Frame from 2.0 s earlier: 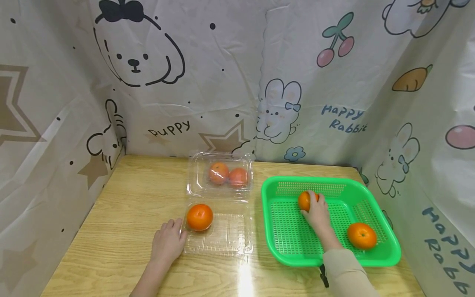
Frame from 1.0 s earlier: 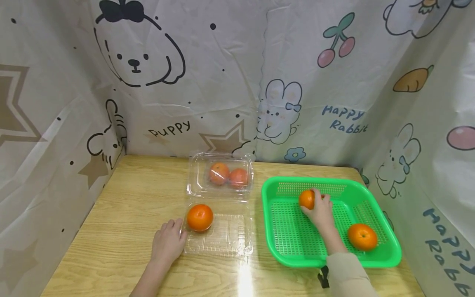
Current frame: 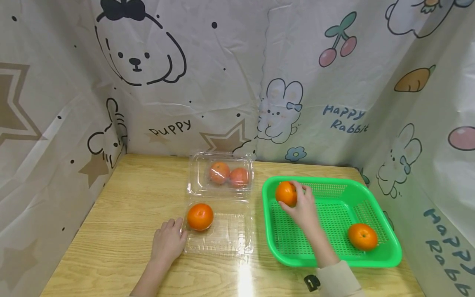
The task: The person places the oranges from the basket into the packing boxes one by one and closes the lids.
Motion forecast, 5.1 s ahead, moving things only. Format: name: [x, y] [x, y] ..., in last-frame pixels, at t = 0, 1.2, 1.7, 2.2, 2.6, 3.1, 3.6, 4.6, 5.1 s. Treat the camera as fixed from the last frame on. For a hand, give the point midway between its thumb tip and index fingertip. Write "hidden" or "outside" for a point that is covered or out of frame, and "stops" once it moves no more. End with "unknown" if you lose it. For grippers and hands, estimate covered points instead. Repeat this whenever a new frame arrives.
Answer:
orange: [287, 194] [237, 213] [226, 224] [220, 232] [217, 235] stops
right hand: [278, 191] [229, 212] [218, 222] [212, 229] [209, 230] [208, 231] [207, 231] [217, 225] [240, 213]

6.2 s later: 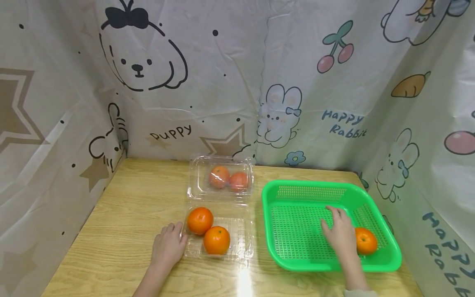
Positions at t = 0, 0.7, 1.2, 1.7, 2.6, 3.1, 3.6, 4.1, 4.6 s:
orange: [364, 241] [360, 239] [360, 238] [359, 238] [353, 233] [342, 223] [333, 215] [319, 211] [300, 207]
right hand: [317, 211] [342, 225] [346, 230] [347, 231] [342, 228] [333, 219] [324, 211] [309, 208] [290, 205]

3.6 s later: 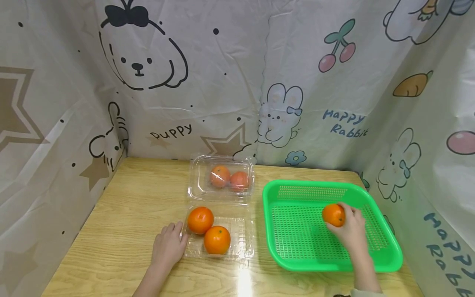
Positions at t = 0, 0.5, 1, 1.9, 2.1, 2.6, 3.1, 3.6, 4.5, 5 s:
orange: [334, 215] [320, 211] [301, 207] [270, 204] [264, 204] [250, 208] [243, 213] [240, 216] [236, 221] [236, 222]
right hand: [325, 211] [310, 208] [291, 205] [261, 203] [256, 203] [242, 206] [235, 210] [231, 213] [227, 219] [226, 220]

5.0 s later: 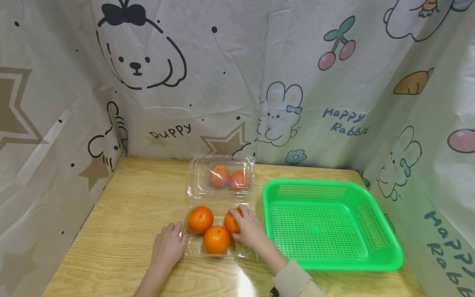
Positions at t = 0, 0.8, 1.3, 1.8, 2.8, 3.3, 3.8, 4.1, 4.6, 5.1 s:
right hand: [226, 219] [226, 204] [239, 185] [246, 180] [244, 181] [245, 176] [248, 171] [247, 171] [248, 178] [249, 187]

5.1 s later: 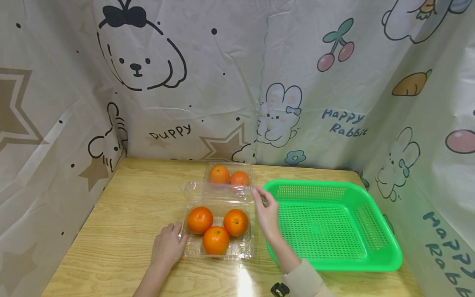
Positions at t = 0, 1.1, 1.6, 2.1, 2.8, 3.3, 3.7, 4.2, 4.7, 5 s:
left hand: [181, 226] [173, 209] [177, 202] [183, 210] [183, 225] [183, 232] [182, 234] [180, 231] [177, 234] [177, 240]
right hand: [249, 188] [248, 204] [248, 209] [246, 217] [244, 229] [242, 237] [241, 238] [246, 233] [247, 236] [247, 238]

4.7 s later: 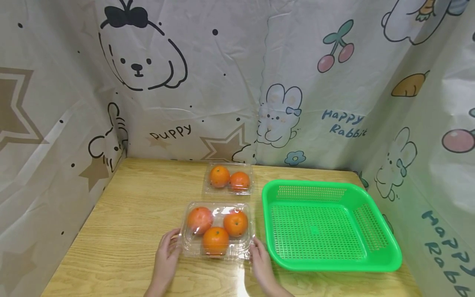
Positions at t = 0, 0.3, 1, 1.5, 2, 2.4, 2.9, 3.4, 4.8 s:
orange: [216, 242] [216, 242] [216, 242] [216, 242] [216, 242] [216, 242] [216, 242] [216, 242] [219, 225]
orange: [235, 223] [235, 223] [235, 223] [235, 223] [235, 223] [235, 223] [235, 223] [235, 223] [238, 209]
clear plastic clamshell box: [217, 231] [217, 231] [217, 231] [217, 231] [217, 231] [217, 231] [217, 230] [217, 230] [221, 216]
left hand: [178, 234] [177, 240] [179, 246] [180, 246] [180, 246] [178, 244] [183, 236] [192, 237] [198, 222]
right hand: [248, 236] [248, 238] [245, 246] [245, 246] [245, 246] [245, 242] [237, 237] [226, 239] [228, 222]

